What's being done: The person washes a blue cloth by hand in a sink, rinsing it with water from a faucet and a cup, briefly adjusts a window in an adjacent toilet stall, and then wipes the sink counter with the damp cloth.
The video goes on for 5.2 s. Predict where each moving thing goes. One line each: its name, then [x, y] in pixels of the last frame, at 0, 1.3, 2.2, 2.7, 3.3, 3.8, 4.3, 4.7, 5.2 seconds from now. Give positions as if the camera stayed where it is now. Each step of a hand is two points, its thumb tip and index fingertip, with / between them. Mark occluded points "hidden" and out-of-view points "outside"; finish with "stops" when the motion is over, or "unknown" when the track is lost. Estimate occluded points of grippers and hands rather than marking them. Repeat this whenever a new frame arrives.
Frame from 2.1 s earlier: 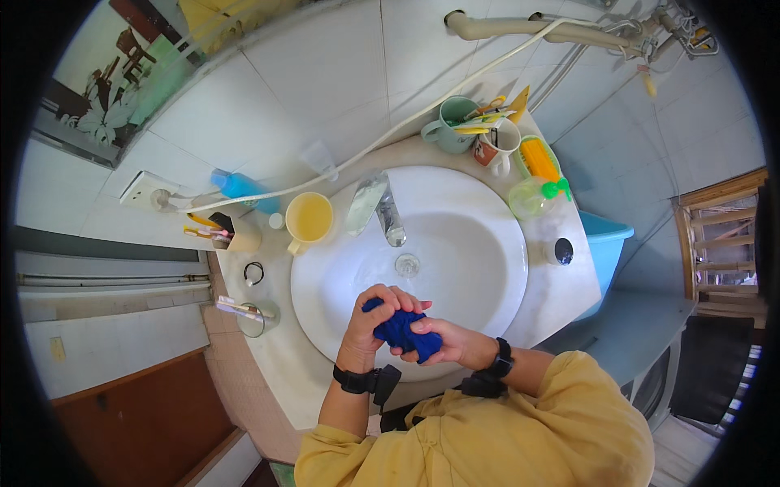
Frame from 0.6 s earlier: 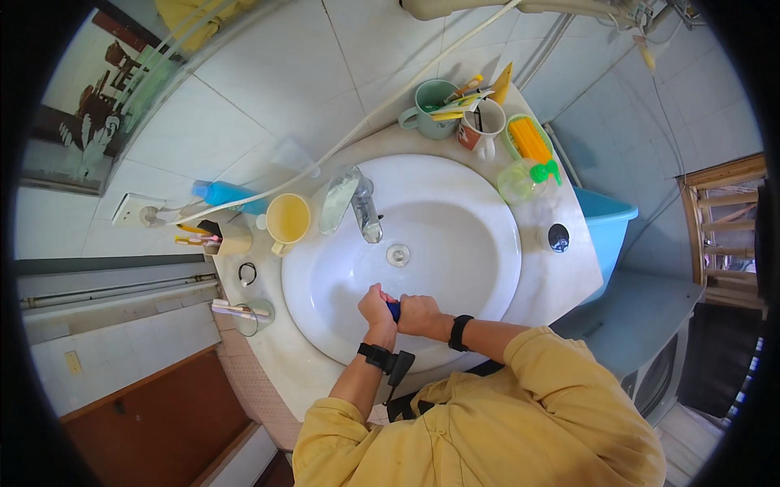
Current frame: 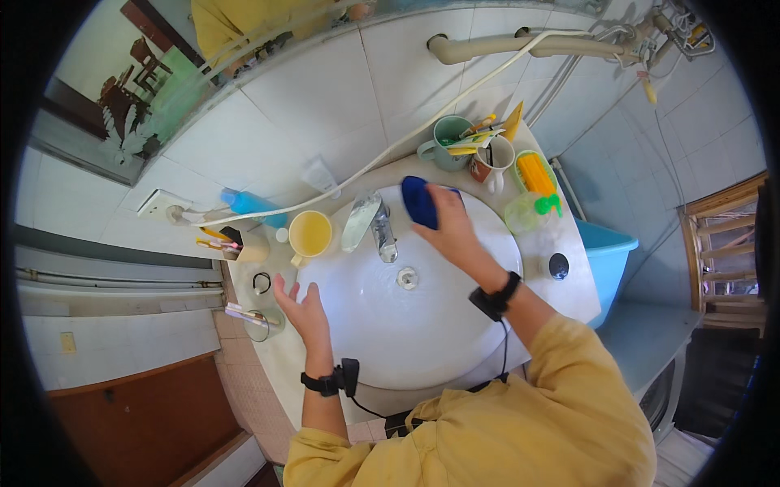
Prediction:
blue cloth: [420, 202] [316, 354] [548, 313] [455, 343] [328, 249] [310, 337] [294, 320] [345, 229] [408, 224]
yellow plastic mug: [311, 235] [226, 377] [282, 379] [291, 377] [290, 391] stops
glass cup with toothbrushes: [261, 321] [261, 321] [261, 321] [261, 321] [261, 321] [264, 323] [240, 321] [257, 316] [259, 314]
left hand: [312, 285]/[281, 276] [237, 390]/[234, 384] [284, 395]/[282, 392] [302, 399]/[297, 394] [264, 381]/[263, 374] [262, 322]/[262, 317] [249, 330]/[252, 328] [264, 327]/[266, 328] [264, 330]/[264, 325]
right hand: [422, 228]/[431, 190] [312, 371]/[317, 348] [543, 321]/[565, 305] [454, 351]/[451, 322] [337, 267]/[330, 241] [325, 354]/[306, 340] [307, 336]/[292, 318] [350, 237]/[352, 215] [415, 232]/[412, 209]

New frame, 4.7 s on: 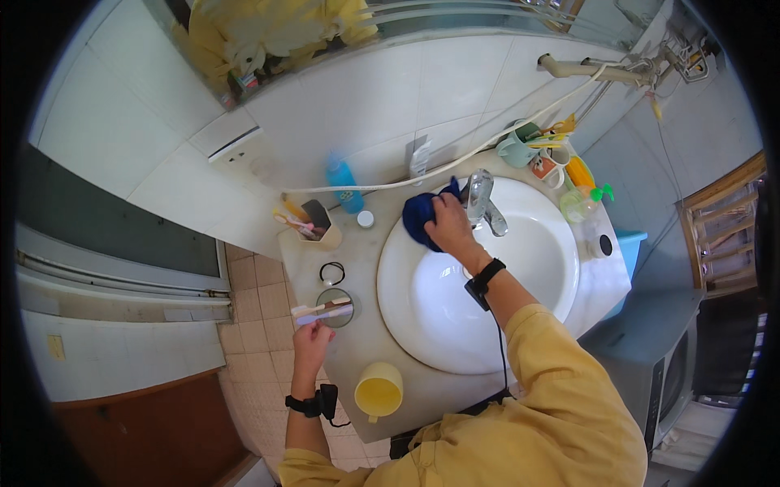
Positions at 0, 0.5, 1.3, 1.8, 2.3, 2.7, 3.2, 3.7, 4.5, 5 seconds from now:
blue cloth: [424, 217] [483, 213] [535, 328] [479, 398] [556, 387] [550, 377] [522, 362] [524, 348] [519, 329] [478, 300]
left hand: [326, 326]/[328, 327] [323, 330]/[322, 325] [304, 393]/[305, 387] [480, 412]/[474, 376] [552, 386]/[549, 372] [558, 367]/[559, 343] [522, 343]/[523, 332] [516, 318]/[519, 325] [510, 289]/[512, 306] [464, 268]/[472, 286]
right hand: [430, 224]/[432, 203] [488, 221]/[488, 199] [542, 341]/[554, 332] [487, 411]/[477, 392] [559, 393]/[553, 372] [543, 390]/[547, 359] [542, 333]/[503, 333] [524, 328]/[500, 343] [522, 347]/[513, 343] [481, 312]/[486, 301]

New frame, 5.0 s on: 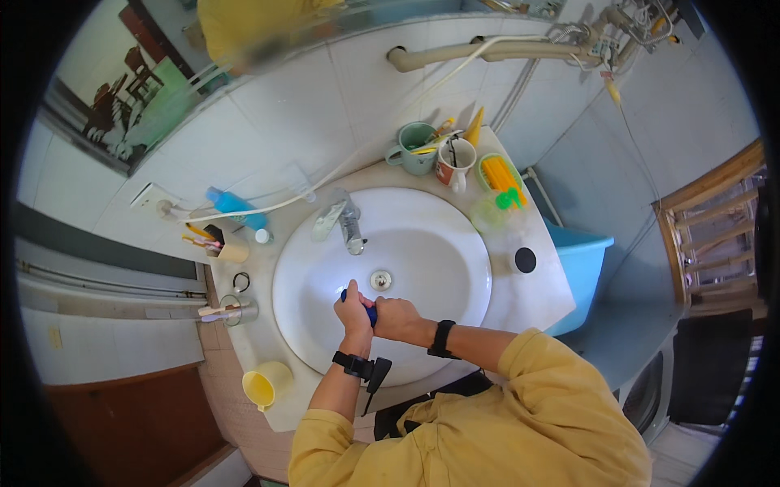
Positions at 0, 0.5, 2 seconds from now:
blue cloth: [368, 313] [370, 319] [457, 427]
left hand: [352, 281]/[359, 300] [357, 295]/[360, 307] [425, 402]/[473, 394]
right hand: [371, 325]/[382, 314] [376, 327]/[383, 320] [524, 348]/[528, 329]

